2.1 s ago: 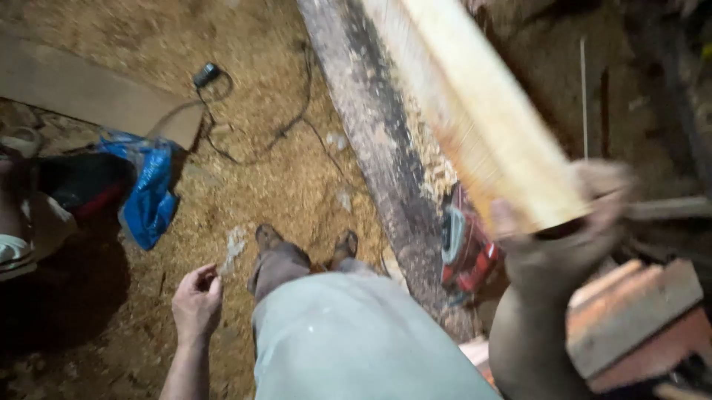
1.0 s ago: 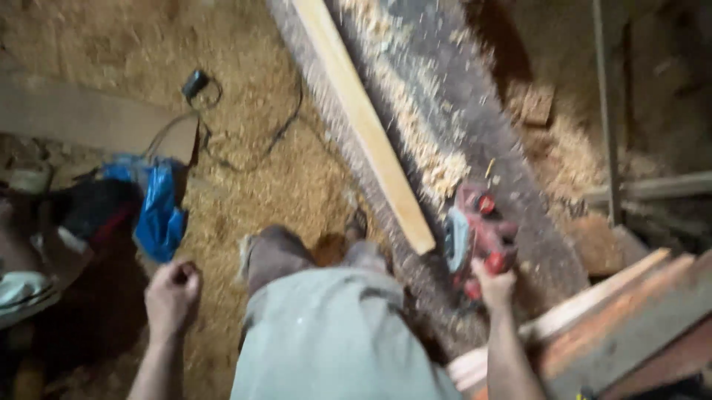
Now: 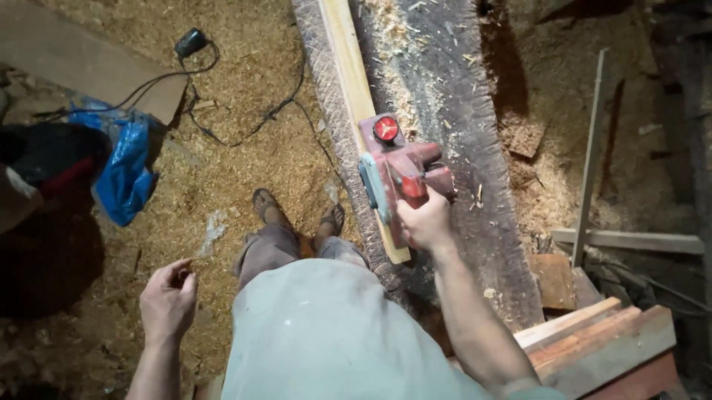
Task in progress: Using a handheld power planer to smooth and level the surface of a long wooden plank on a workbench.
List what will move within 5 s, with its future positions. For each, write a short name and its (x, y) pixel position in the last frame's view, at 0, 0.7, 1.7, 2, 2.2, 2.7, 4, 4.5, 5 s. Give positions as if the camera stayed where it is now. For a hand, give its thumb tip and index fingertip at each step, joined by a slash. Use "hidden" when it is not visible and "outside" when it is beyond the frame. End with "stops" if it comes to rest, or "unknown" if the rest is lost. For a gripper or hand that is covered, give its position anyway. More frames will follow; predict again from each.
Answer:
red electric planer: (398, 178) (390, 160) (376, 120) (387, 168) (378, 124) outside (356, 38) outside outside
left hand: (189, 276)/(190, 261) (206, 244)/(205, 233) (207, 199)/(204, 186) (217, 199)/(214, 186) (215, 196)/(212, 184) (205, 149)/(205, 141) (220, 149)/(222, 142) (200, 124)/(200, 117) (197, 150)/(193, 145)
right hand: (399, 201)/(400, 204) (391, 191)/(396, 197) (377, 153)/(382, 145) (386, 204)/(394, 203) (378, 161)/(385, 161) outside (357, 67)/(363, 75) outside outside

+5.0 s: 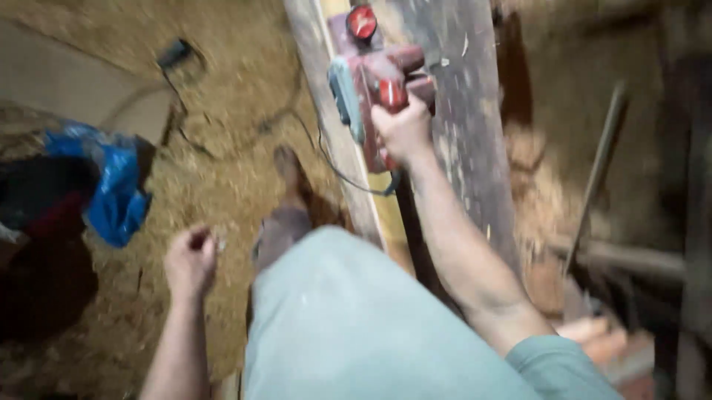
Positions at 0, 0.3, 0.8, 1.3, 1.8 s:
red electric planer: (376, 83) (411, 263) (421, 306) (396, 182) (354, 17)
left hand: (212, 238)/(207, 231) (238, 282)/(235, 268) (244, 302)/(240, 288) (231, 301)/(226, 287) (223, 254)/(222, 242)
right hand: (374, 113)/(377, 114) (412, 300)/(421, 294) (423, 348)/(433, 341) (397, 208)/(404, 212) (355, 44)/(361, 53)

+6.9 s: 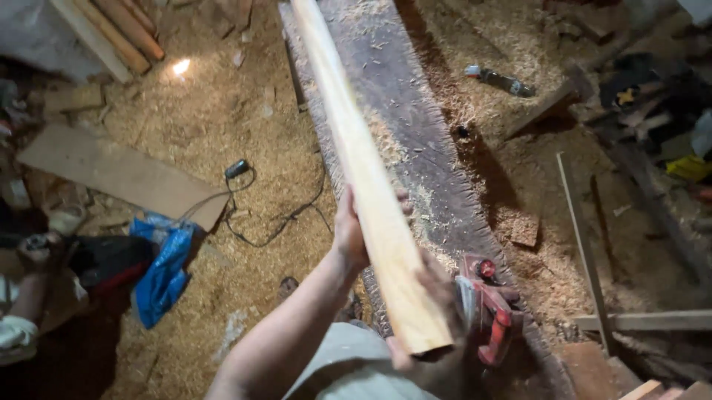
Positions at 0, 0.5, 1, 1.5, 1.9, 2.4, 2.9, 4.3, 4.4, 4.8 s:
long wooden plank: (362, 167) (348, 203) (330, 208) (358, 144) (391, 243) stops
red electric planer: (487, 309) (487, 309) (487, 309) (487, 309) (487, 309) (489, 308) (442, 361) (442, 376) (438, 363) (400, 257)
black power cord: hidden hidden outside (427, 372) (424, 356) (406, 382) outside outside outside outside
left hand: (352, 185)/(392, 190) (335, 208)/(372, 217) (340, 279)/(347, 270) (414, 273)/(377, 261) (403, 291)/(386, 279) (405, 375)/(399, 370) outside outside outside outside

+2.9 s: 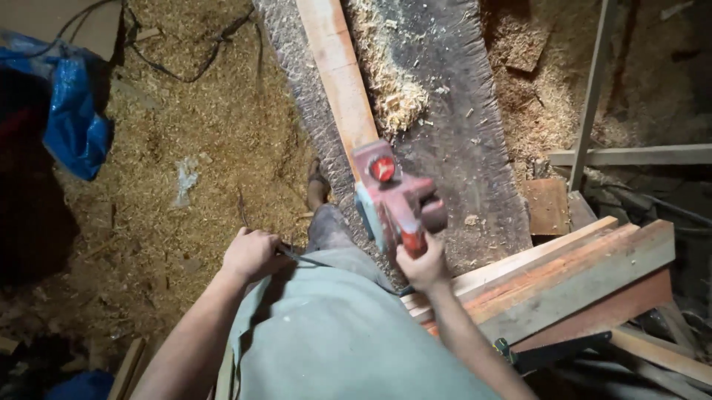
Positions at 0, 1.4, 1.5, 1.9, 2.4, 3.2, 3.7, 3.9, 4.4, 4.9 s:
red electric planer: (396, 206) (395, 219) (391, 208) (347, 81) (380, 165) (329, 46) (398, 183) (403, 220) (367, 99) (351, 67)
black power cord: (291, 254) (294, 269) (293, 268) (256, 257) (270, 264) (261, 246) (295, 266) (310, 272) (278, 251) (271, 259)
left hand: (286, 261)/(274, 254) (280, 273)/(274, 270) (279, 270)/(275, 269) (260, 263)/(254, 268) (273, 275)/(271, 271) (269, 256)/(261, 260) (291, 269)/(283, 264) (307, 274)/(296, 267) (277, 262)/(270, 263) (274, 267)/(267, 269)
right hand: (398, 251)/(409, 243) (389, 263)/(405, 254) (384, 253)/(397, 245) (341, 113)/(348, 108) (374, 205)/(390, 194) (318, 71)/(325, 65) (396, 220)/(402, 214) (404, 261)/(409, 258) (366, 136)/(370, 133) (348, 102)/(355, 91)

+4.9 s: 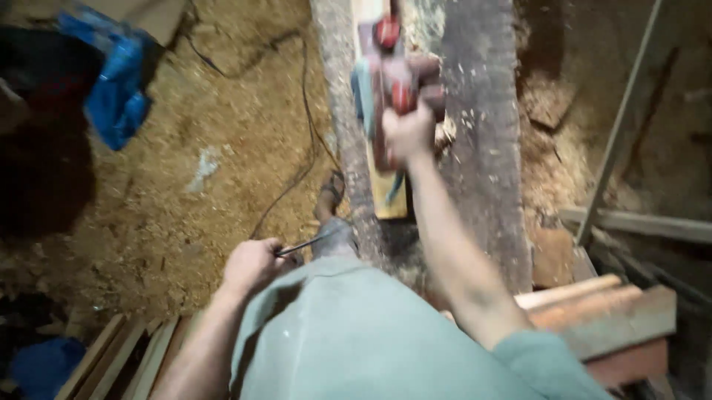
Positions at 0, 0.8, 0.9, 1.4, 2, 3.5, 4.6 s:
red electric planer: (395, 89) (388, 121) (384, 71) outside outside outside outside
black power cord: (291, 248) (273, 225) (266, 203) (222, 156) outside outside outside
left hand: (289, 258)/(281, 259) (261, 230)/(255, 229) (253, 213)/(247, 214) (182, 183)/(182, 191) outside outside outside
right hand: (389, 118)/(397, 110) (386, 154)/(395, 146) (381, 102)/(388, 95) outside outside outside outside

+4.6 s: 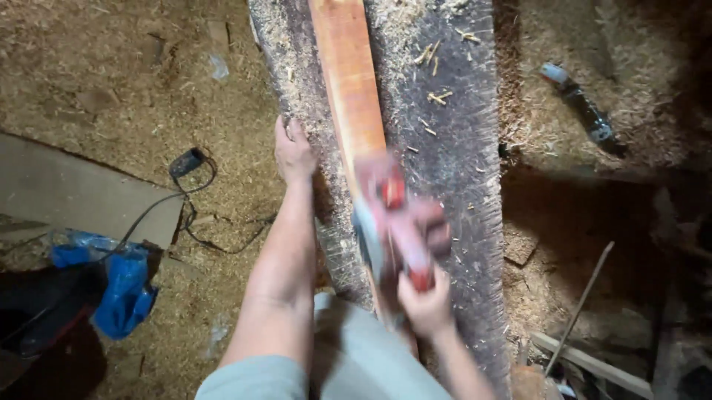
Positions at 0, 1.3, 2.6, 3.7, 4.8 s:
red electric planer: (398, 228) outside outside (393, 241) (423, 84)
left hand: (292, 120)/(279, 114) (287, 114)/(277, 105) (286, 109)/(279, 98) (286, 120)/(277, 111) (302, 137)/(297, 119)
right hand: (402, 273)/(411, 274) outside outside (397, 286)/(409, 298) (418, 124)/(426, 117)

